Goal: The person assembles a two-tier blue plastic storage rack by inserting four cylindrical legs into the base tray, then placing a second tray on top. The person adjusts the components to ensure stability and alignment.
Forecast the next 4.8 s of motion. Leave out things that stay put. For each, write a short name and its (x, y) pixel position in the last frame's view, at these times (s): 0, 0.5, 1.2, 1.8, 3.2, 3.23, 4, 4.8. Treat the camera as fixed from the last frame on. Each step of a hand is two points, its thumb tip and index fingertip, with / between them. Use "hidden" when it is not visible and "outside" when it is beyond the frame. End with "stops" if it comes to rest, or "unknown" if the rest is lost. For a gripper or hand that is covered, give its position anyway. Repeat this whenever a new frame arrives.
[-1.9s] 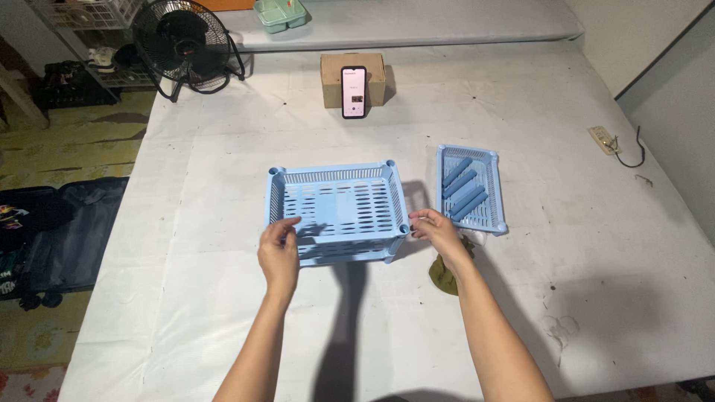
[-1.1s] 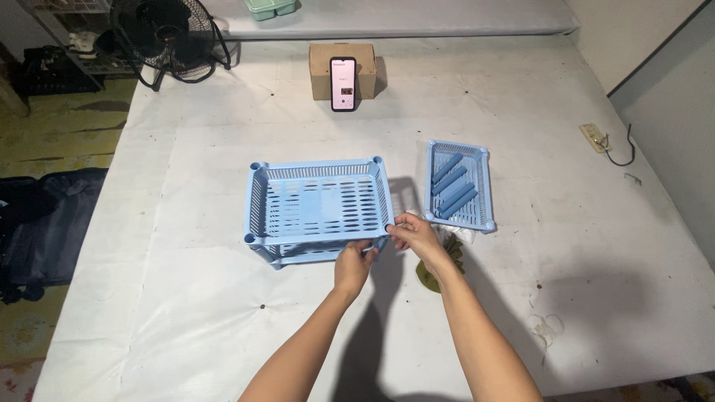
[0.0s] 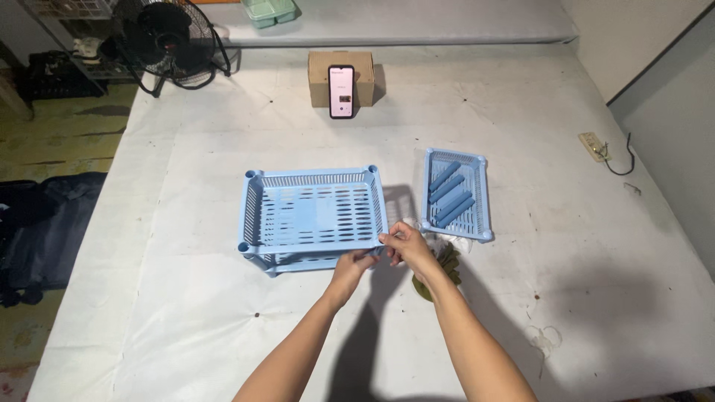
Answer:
left hand: (376, 256)/(378, 249) (352, 242)/(366, 254) (303, 253)/(306, 260) (240, 219)/(227, 203) (266, 217)/(242, 192) (266, 216)/(244, 192) (327, 222)/(328, 206) (333, 226)/(335, 209)
right hand: (381, 235)/(389, 239) (379, 236)/(387, 241) (378, 228)/(391, 215) (362, 214)/(373, 186) (360, 213)/(377, 188) (364, 212)/(378, 188) (421, 231)/(429, 219) (431, 229)/(430, 225)

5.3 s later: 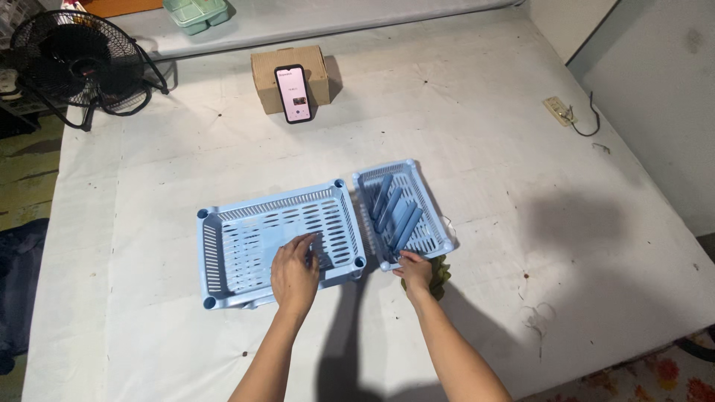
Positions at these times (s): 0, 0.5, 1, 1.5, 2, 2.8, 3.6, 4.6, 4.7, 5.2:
blue cylindrical leg: (408, 230) (408, 230) (400, 229) (402, 209) (372, 182) (329, 165) (330, 163) (337, 166) stops
right hand: (400, 258)/(399, 251) (406, 242)/(409, 238) (393, 244)/(412, 225) (398, 227)/(410, 214) (374, 188)/(382, 176) (343, 178)/(349, 164) (342, 182)/(342, 172) (338, 182)/(349, 176) stops

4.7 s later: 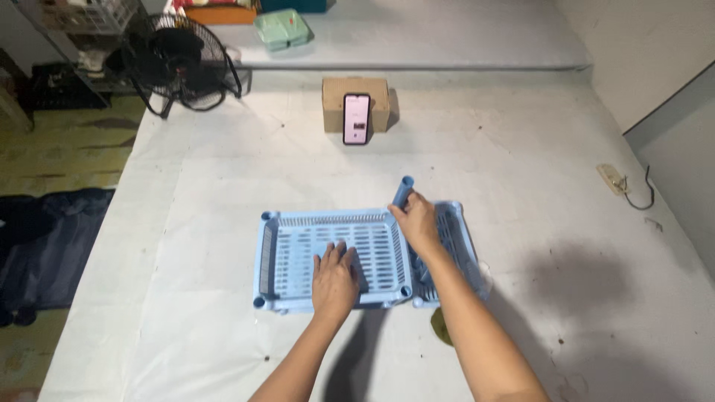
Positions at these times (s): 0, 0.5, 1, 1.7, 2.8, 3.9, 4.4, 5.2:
blue cylindrical leg: hidden hidden hidden (433, 262) (445, 250) (324, 207) (279, 193) (254, 198)
left hand: (350, 272)/(350, 250) (349, 270)/(349, 250) (349, 272)/(349, 252) (346, 275)/(346, 254) (339, 261)/(344, 244) (261, 253)/(253, 238) (261, 245)/(263, 239) (269, 242)/(269, 237)
right hand: (390, 209)/(402, 205) (388, 206)/(402, 203) (403, 218)/(406, 206) (435, 285)/(422, 273) (437, 255)/(445, 239) (325, 207)/(335, 192) (282, 198)/(288, 184) (263, 212)/(265, 204)

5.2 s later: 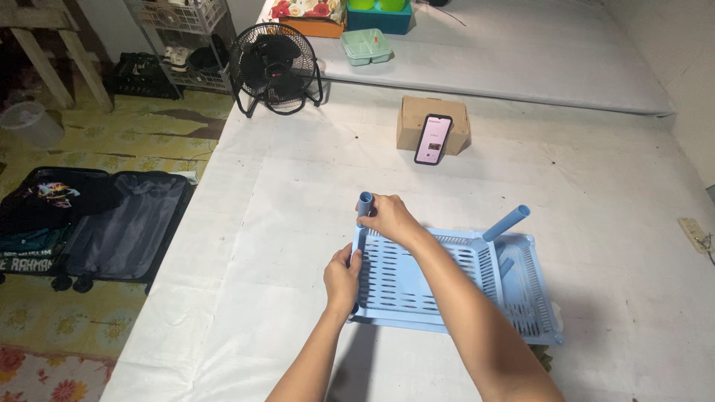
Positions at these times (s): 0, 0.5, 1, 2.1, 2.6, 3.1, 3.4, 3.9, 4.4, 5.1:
blue cylindrical leg: (491, 280) (491, 280) (491, 280) (491, 280) (491, 280) (497, 280) (499, 282) (522, 266) (486, 258) (380, 273)
left hand: (358, 251)/(355, 246) (356, 251)/(355, 246) (356, 250)/(354, 246) (440, 310)/(444, 296) (457, 314)/(450, 307) (459, 316)/(454, 312) (458, 316)/(451, 311) (432, 311)/(441, 299) (361, 305)/(368, 290) (349, 307)/(350, 292)
right hand: (361, 222)/(362, 214) (353, 219)/(364, 208) (354, 218)/(366, 210) (498, 270)/(500, 262) (489, 299)/(489, 292) (481, 299)/(482, 295) (484, 305)/(490, 299) (507, 291)/(523, 272) (463, 283)/(474, 266) (369, 291)/(370, 278)

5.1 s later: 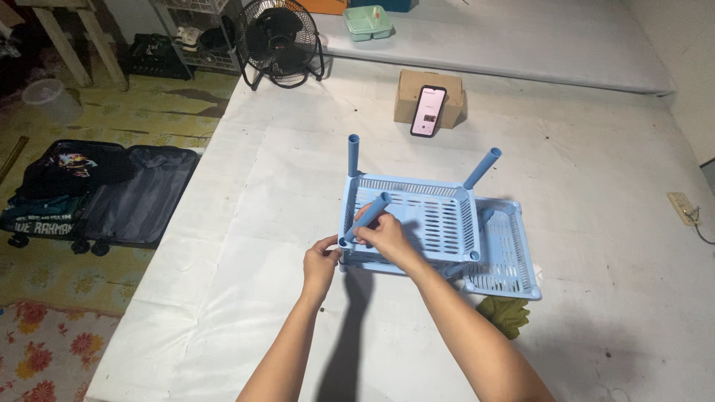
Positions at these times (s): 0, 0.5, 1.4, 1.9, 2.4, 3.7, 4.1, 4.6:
blue cylindrical leg: (366, 218) (356, 222) (349, 229) (347, 229) (345, 230) (345, 233) stops
left hand: (339, 251)/(341, 239) (342, 253)/(343, 239) (349, 254)/(344, 241) (348, 252)/(344, 240) (346, 251)/(342, 243) (349, 256)/(340, 256) (350, 258)/(341, 254) (343, 253)/(339, 250)
right hand: (355, 232)/(357, 221) (350, 238)/(350, 228) (347, 244)/(353, 232) (346, 244)/(352, 235) (337, 243)/(350, 236) (336, 237)/(342, 241) (335, 236)/(346, 238) (365, 239)/(365, 224)

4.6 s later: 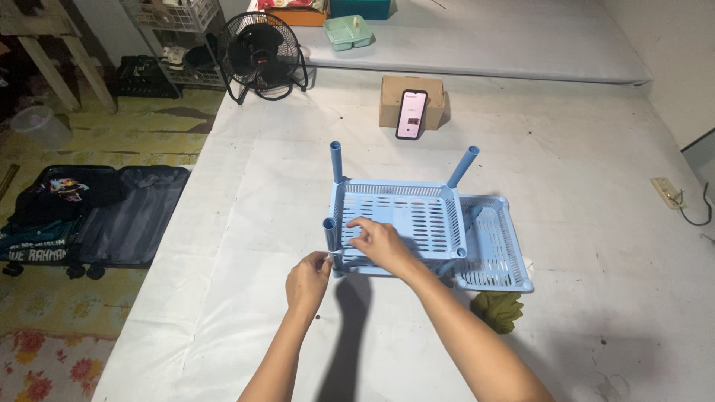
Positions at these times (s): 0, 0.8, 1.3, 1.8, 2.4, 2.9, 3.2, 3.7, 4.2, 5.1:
blue cylindrical leg: (471, 217) (471, 217) (471, 217) (470, 223) (472, 228) (488, 216) (490, 226) (481, 236) (472, 246) (468, 243)
left hand: (330, 259)/(326, 255) (407, 260)/(408, 252) (424, 243)/(422, 238) (426, 239)/(428, 232) (429, 241)/(432, 234) (441, 262)/(437, 253) (439, 264)/(435, 259) (439, 265)/(434, 259) (438, 266)/(433, 259) (433, 264)/(432, 258)
right hand: (351, 242)/(349, 227) (455, 236)/(453, 231) (471, 246)/(470, 242) (457, 243)/(453, 233) (462, 250)/(472, 243) (473, 234)/(481, 215) (471, 241)/(476, 225) (463, 253)/(467, 241) (460, 262)/(457, 250) (451, 255)/(463, 252)

